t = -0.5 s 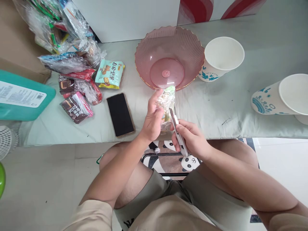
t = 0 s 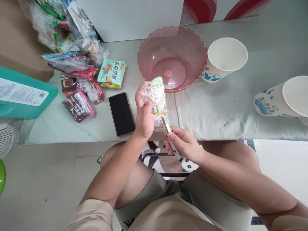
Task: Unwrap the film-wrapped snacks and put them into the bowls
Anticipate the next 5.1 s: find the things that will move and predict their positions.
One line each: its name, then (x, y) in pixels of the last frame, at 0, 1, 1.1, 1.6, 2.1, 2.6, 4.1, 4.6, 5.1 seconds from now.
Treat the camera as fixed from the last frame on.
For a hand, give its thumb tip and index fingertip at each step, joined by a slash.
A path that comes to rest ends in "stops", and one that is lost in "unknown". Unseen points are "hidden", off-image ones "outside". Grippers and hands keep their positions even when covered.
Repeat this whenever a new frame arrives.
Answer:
bundle of yellow, red and green snack bars: (156, 101) (143, 97) (146, 98) (162, 106) (164, 104) (155, 104) (168, 114) stops
clear plastic cling film: (156, 101) (141, 98) (144, 98) (162, 106) (163, 107) (159, 115) (176, 119) (180, 118) (181, 119)
white utility knife: (170, 137) (211, 104) (218, 101) (239, 104) stops
left hand: (150, 100)/(146, 82) (127, 92)/(125, 74) (126, 92)/(130, 76) (154, 95)/(151, 79) (155, 93)/(168, 94) (147, 93)/(158, 94) (168, 103)/(171, 100) (168, 101)/(171, 99) (171, 104)/(173, 102)
right hand: (163, 133)/(166, 139) (207, 106)/(206, 102) (216, 105)/(217, 102) (190, 120)/(191, 114) (172, 131)/(172, 134) (170, 148)/(171, 147) (187, 116)/(192, 123) (193, 104)/(195, 116) (188, 109)/(192, 107)

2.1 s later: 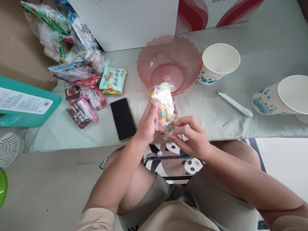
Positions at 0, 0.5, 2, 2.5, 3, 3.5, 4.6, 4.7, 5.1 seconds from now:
bundle of yellow, red and green snack bars: (164, 108) (156, 108) (168, 117) (170, 117) (170, 118) (174, 124) (169, 120) stops
clear plastic cling film: (164, 110) (160, 119) (176, 122) (180, 120) (181, 121) (187, 121) (186, 121) (183, 119) (191, 120)
left hand: (155, 98)/(167, 98) (148, 98)/(158, 99) (168, 106)/(170, 104) (167, 105)/(171, 102) (171, 107)/(173, 105) (174, 106)/(177, 107) (162, 103)/(172, 107) (163, 103)/(173, 108) (171, 106)/(170, 109)
right hand: (173, 133)/(173, 137) (172, 150)/(172, 149) (186, 118)/(192, 125) (192, 106)/(195, 118) (187, 111)/(191, 109) (195, 103)/(199, 118) (196, 120)/(191, 103) (184, 120)/(188, 105) (218, 89)/(209, 101)

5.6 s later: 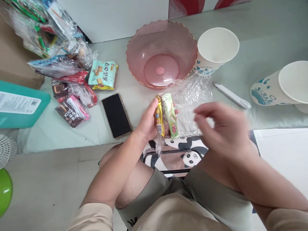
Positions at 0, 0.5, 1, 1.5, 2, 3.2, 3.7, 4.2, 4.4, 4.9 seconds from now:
bundle of yellow, red and green snack bars: (166, 116) (168, 112) (176, 106) (184, 111) (194, 47) (155, 61) stops
clear plastic cling film: (188, 106) (184, 104) (184, 106) (154, 116) (155, 125) (148, 116) (156, 124) (176, 116) (172, 116) (170, 107)
left hand: (158, 96)/(172, 101) (156, 97)/(173, 96) (171, 117)/(175, 97) (127, 112)/(146, 91) (121, 110)/(130, 101) (133, 109)/(142, 103) (130, 103)/(142, 97) (159, 103)/(157, 103) (139, 92)/(139, 95) (146, 97)/(145, 101)
right hand: (199, 113)/(196, 112) (162, 128)/(171, 106) (168, 120)/(179, 98) (185, 117)/(178, 105) (189, 73)/(190, 43) (174, 87)/(168, 76) (179, 103)/(175, 118) (218, 85)/(201, 95) (224, 83)/(206, 97) (218, 82)/(201, 96)

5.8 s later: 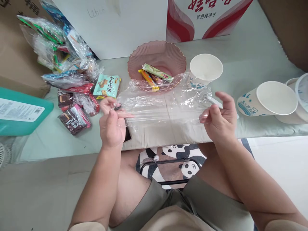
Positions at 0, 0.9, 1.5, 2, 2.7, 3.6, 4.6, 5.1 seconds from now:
clear plastic cling film: (166, 106) (161, 117) (159, 116) (163, 113) (164, 122) (164, 116) (165, 109) (162, 113)
left hand: (111, 109)/(128, 116) (125, 111)/(116, 100) (129, 100)/(122, 93) (131, 99)/(125, 94) (139, 100)/(137, 108) (138, 105)/(132, 104) (137, 112)/(134, 101) (133, 104)/(128, 106)
right hand: (211, 103)/(210, 97) (195, 114)/(195, 114) (186, 118)/(188, 117) (191, 106)/(197, 109) (190, 107)/(189, 112) (189, 111)/(195, 100) (190, 116)/(191, 101) (187, 117)/(193, 118)

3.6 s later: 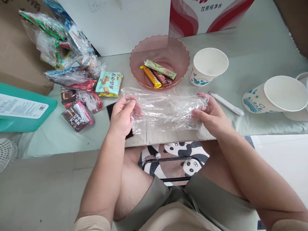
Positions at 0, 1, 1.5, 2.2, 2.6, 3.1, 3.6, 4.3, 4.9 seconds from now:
clear plastic cling film: (166, 112) (167, 105) (164, 110) (166, 106) (160, 113) (153, 120) (169, 112) (167, 132) (167, 125)
left hand: (140, 101)/(134, 100) (139, 108)/(136, 98) (135, 100)/(130, 102) (131, 101)/(127, 102) (134, 104)/(123, 101) (144, 100)/(133, 91) (151, 109)/(148, 105) (167, 142)/(172, 145) (160, 119)/(167, 114)
right hand: (193, 107)/(198, 96) (193, 112)/(194, 97) (190, 113)/(197, 114) (199, 107)/(202, 107) (195, 124)/(193, 128) (162, 156)/(158, 151) (205, 128)/(184, 129) (183, 120)/(178, 124) (174, 153)/(156, 142)

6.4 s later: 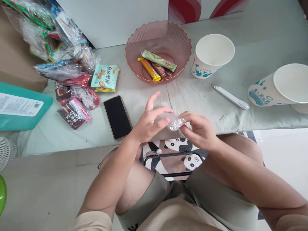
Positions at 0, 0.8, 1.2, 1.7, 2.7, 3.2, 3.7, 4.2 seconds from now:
clear plastic cling film: (172, 120) (165, 117) (167, 116) (172, 120) (177, 108) hidden hidden hidden
left hand: (171, 120)/(172, 114) (160, 101)/(156, 101) (158, 104)/(154, 97) (179, 118)/(179, 111) (177, 115)/(173, 114) (179, 114)/(172, 119) (164, 107)/(159, 118) (91, 102)/(106, 122)
right hand: (178, 125)/(175, 129) (173, 124)/(174, 108) (165, 129)/(171, 134) (172, 127)/(171, 126) (183, 106)/(185, 107) (203, 53)/(210, 54) (167, 62)/(161, 63) (107, 93)/(99, 74)

